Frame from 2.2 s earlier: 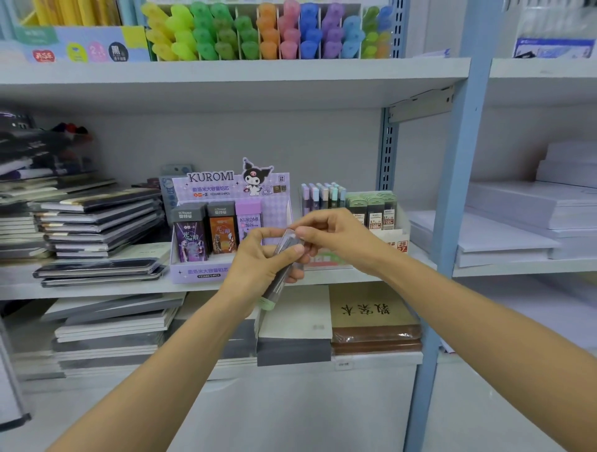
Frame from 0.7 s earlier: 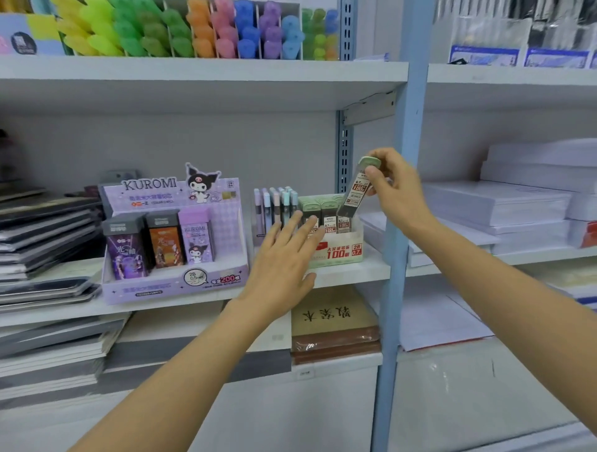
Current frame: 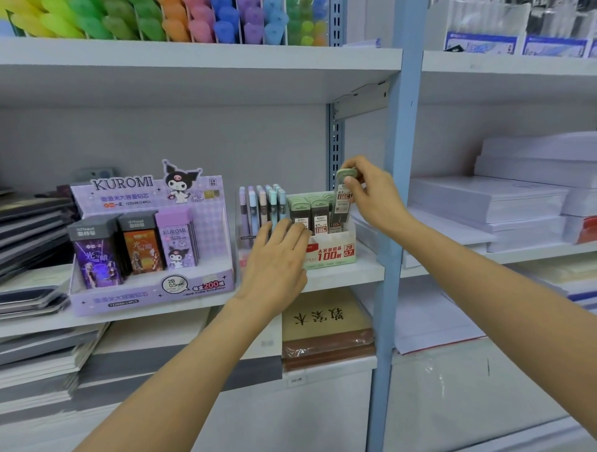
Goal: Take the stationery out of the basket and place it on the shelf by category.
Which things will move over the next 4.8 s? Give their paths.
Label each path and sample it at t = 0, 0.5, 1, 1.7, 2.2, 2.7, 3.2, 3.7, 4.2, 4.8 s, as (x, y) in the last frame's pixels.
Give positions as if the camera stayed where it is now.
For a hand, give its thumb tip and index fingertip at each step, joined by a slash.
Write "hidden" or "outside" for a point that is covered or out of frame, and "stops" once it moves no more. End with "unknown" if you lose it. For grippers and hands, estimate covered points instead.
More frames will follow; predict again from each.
green-capped pencil lead case: (342, 199) (336, 216) stops
left hand: (304, 260)/(307, 226) (303, 265)/(308, 226) (266, 335)/(279, 310) outside outside outside outside outside outside outside
right hand: (348, 176)/(342, 173) (339, 202)/(333, 190) (321, 267)/(313, 257) outside outside outside outside outside outside outside

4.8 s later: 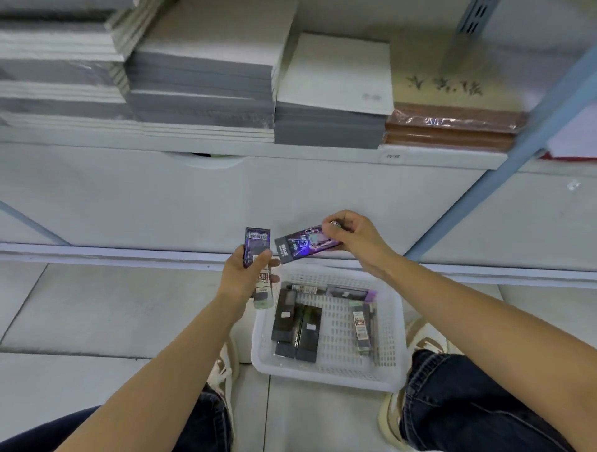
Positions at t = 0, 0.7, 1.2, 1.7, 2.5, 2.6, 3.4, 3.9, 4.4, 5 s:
purple holographic lead case: (257, 256) (222, 92) outside outside outside outside outside outside outside outside
green-capped pencil lead case: (262, 281) (238, 153) outside outside outside outside outside outside outside outside
purple holographic lead case: (308, 242) (311, 157) outside outside outside outside stops
left hand: (270, 249)/(268, 248) (257, 87)/(251, 81) outside outside outside outside outside outside outside outside
right hand: (323, 229)/(325, 226) (302, 113)/(296, 89) unknown

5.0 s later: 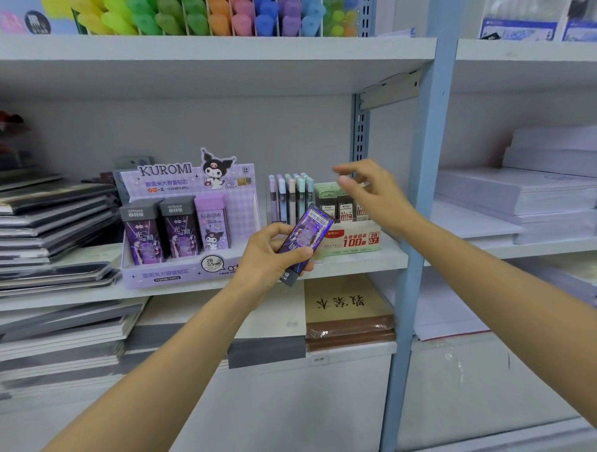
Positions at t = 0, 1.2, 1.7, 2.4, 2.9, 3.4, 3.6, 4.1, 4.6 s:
purple holographic lead case: (302, 244) (252, 195) (248, 214) stops
left hand: (313, 250)/(302, 236) (204, 291)/(203, 249) (194, 296)/(199, 257) (203, 294)/(201, 251) outside/(248, 440) outside outside outside outside
right hand: (339, 178)/(333, 168) (249, 179)/(249, 172) (234, 198)/(233, 191) (241, 198)/(236, 185) (262, 419)/(262, 426) outside outside outside outside

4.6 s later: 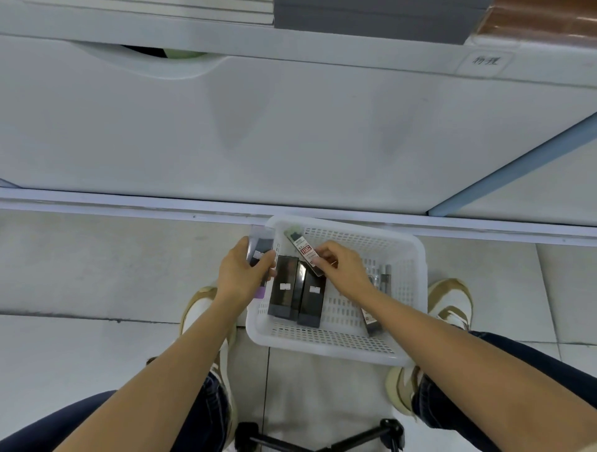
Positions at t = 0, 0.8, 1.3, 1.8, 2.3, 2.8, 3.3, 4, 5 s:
lilac Kuromi lead case: (259, 261) (245, 267) (245, 242) (184, 176) hidden hidden hidden hidden hidden
green-capped pencil lead case: (306, 251) (269, 266) (277, 232) (256, 132) outside hidden hidden hidden hidden
black and orange lead case: (312, 297) (312, 298) (316, 207) (314, 137) (315, 79) hidden hidden hidden hidden
left hand: (272, 248)/(264, 244) (273, 262)/(263, 256) (279, 230)/(275, 226) (252, 123)/(238, 114) outside unknown
right hand: (313, 257)/(313, 253) (305, 294)/(312, 264) (333, 202)/(322, 198) (327, 151)/(314, 136) outside unknown

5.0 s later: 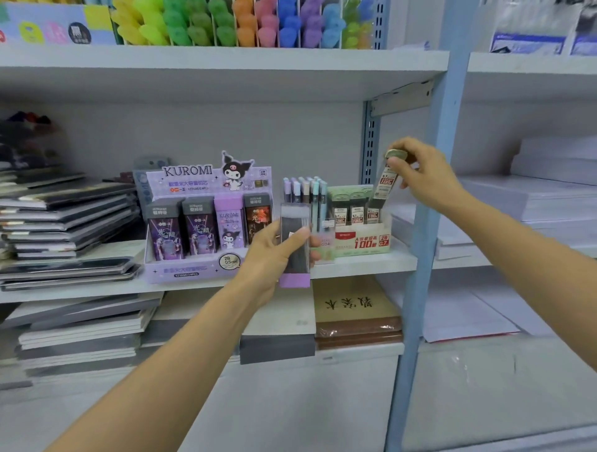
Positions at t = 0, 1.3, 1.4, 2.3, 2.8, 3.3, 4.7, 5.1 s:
lilac Kuromi lead case: (295, 245) (294, 243) (296, 233) (245, 192) (233, 220) (229, 225) hidden hidden
green-capped pencil lead case: (386, 180) (376, 210) stops
left hand: (306, 229)/(308, 224) (286, 234)/(285, 233) (267, 213)/(281, 231) (213, 290)/(212, 256) (211, 297)/(214, 257) (214, 296)/(215, 254) outside outside
right hand: (391, 157)/(386, 155) (320, 234)/(311, 221) (317, 240)/(306, 228) (255, 179)/(259, 169) (235, 205)/(235, 195) (233, 215)/(231, 194) outside outside

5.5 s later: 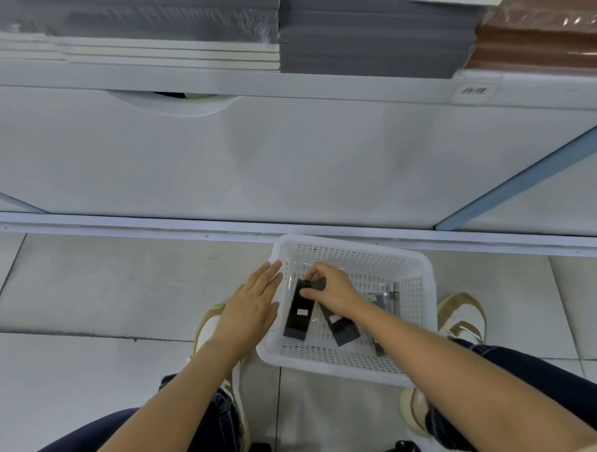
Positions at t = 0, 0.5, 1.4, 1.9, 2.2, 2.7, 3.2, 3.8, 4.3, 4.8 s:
black and orange lead case: (337, 315) (455, 280) (439, 288) (406, 259) (410, 239) (400, 174) (435, 55) hidden hidden hidden
glossy black lead case: (300, 309) (434, 282) (418, 288) (374, 268) (388, 279) (337, 200) hidden hidden hidden hidden
green-capped pencil lead case: (376, 320) (385, 323) (365, 292) (360, 259) (365, 278) (351, 229) hidden hidden hidden hidden
left hand: (278, 298)/(281, 268) (370, 309)/(378, 286) (352, 297)/(345, 296) (385, 266)/(375, 258) (398, 265)/(386, 258) (348, 154)/(350, 168) (387, 122)/(347, 77) unknown
right hand: (299, 292)/(305, 280) (407, 251)/(408, 253) (396, 249)/(394, 252) (370, 199)/(367, 199) (412, 166)/(400, 172) (412, 185)/(395, 183) outside unknown

